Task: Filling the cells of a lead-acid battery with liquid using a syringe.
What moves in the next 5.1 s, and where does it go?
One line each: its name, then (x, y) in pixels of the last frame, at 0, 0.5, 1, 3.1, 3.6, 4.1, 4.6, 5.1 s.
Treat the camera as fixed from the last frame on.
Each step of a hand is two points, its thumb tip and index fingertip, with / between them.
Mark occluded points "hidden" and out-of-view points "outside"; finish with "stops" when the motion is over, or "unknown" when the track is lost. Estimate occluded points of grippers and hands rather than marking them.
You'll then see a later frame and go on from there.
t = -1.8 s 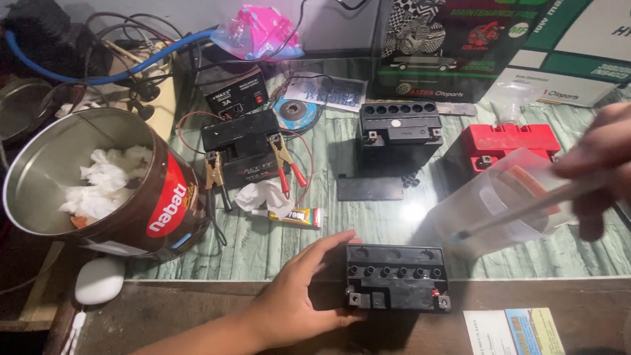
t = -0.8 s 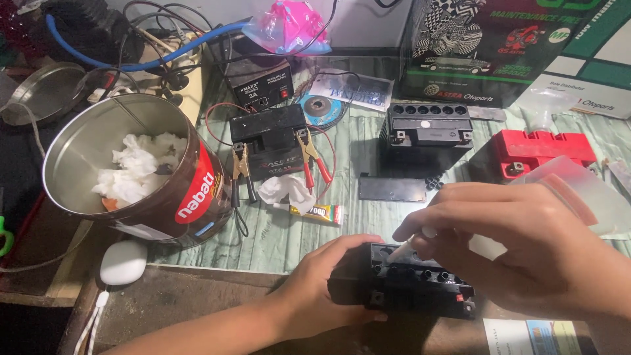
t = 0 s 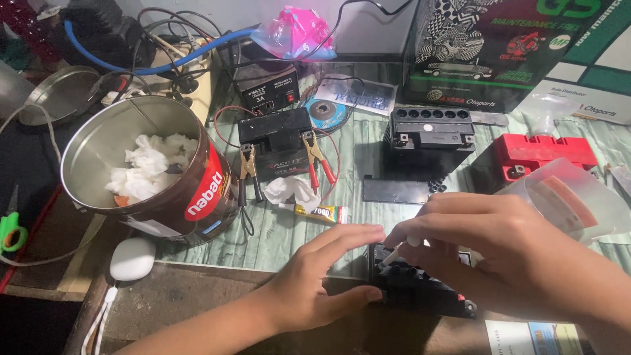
left hand: (376, 294)/(382, 237) (386, 267)/(378, 255) (388, 264)/(374, 258) (385, 340)/(361, 233) (360, 348)/(344, 354) (377, 318)/(338, 291) (385, 312)/(379, 237) (331, 243)/(336, 229)
right hand: (410, 253)/(389, 243) (403, 264)/(381, 255) (406, 264)/(402, 249) unknown

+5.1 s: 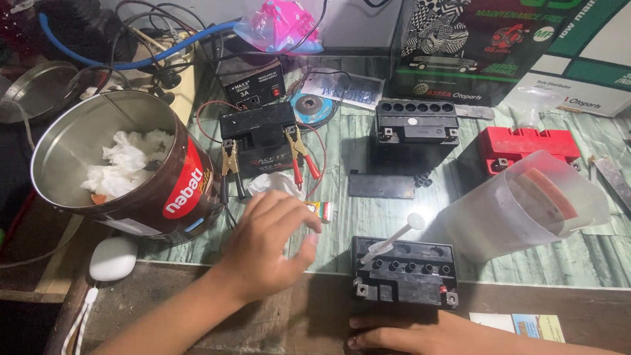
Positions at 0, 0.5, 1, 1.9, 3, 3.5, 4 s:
left hand: (311, 240)/(318, 226) (279, 207)/(294, 199) (294, 201)/(300, 198) (263, 198)/(271, 210) unknown
right hand: outside/(355, 346) outside/(355, 345) outside outside outside/(375, 347) outside outside

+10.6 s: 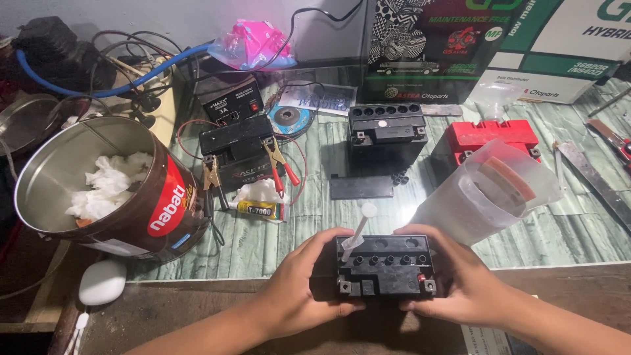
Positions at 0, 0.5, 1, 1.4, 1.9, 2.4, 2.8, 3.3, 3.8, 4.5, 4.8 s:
right hand: (404, 308)/(396, 238) (406, 308)/(397, 239) (405, 306)/(396, 239) (405, 306)/(397, 239) (406, 306)/(397, 237) (407, 306)/(397, 238) (407, 305)/(396, 238) (407, 305)/(396, 238) (408, 305)/(397, 237) (412, 299)/(398, 237) (416, 296)/(397, 238)

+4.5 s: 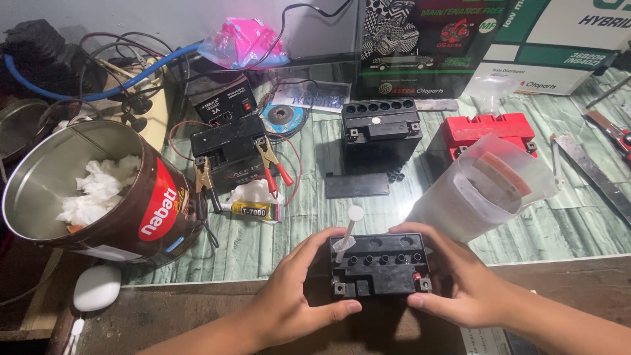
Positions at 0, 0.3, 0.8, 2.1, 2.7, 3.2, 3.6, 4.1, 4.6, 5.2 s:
right hand: (407, 299)/(392, 236) (411, 295)/(391, 237) (412, 296)/(391, 236) (409, 298)/(391, 236) (397, 303)/(392, 238) (400, 302)/(390, 236) (398, 307)/(391, 239) (393, 304)/(390, 235) (401, 300)/(393, 235) (412, 295)/(400, 238)

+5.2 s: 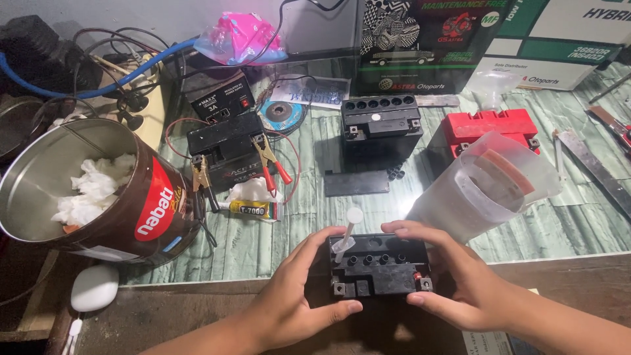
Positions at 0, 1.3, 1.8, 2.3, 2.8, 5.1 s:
clear plastic syringe: (346, 240) (346, 240) (346, 240) (346, 240) (332, 250) hidden
left hand: (358, 307)/(345, 231) (358, 307)/(345, 231) (355, 307)/(342, 231) (345, 315)/(339, 235) (342, 316)/(338, 241) (362, 303)/(343, 232)
right hand: (412, 295)/(399, 237) (414, 296)/(399, 232) (428, 320)/(426, 282) (376, 159)/(337, 190) (315, 224)/(334, 266) unknown

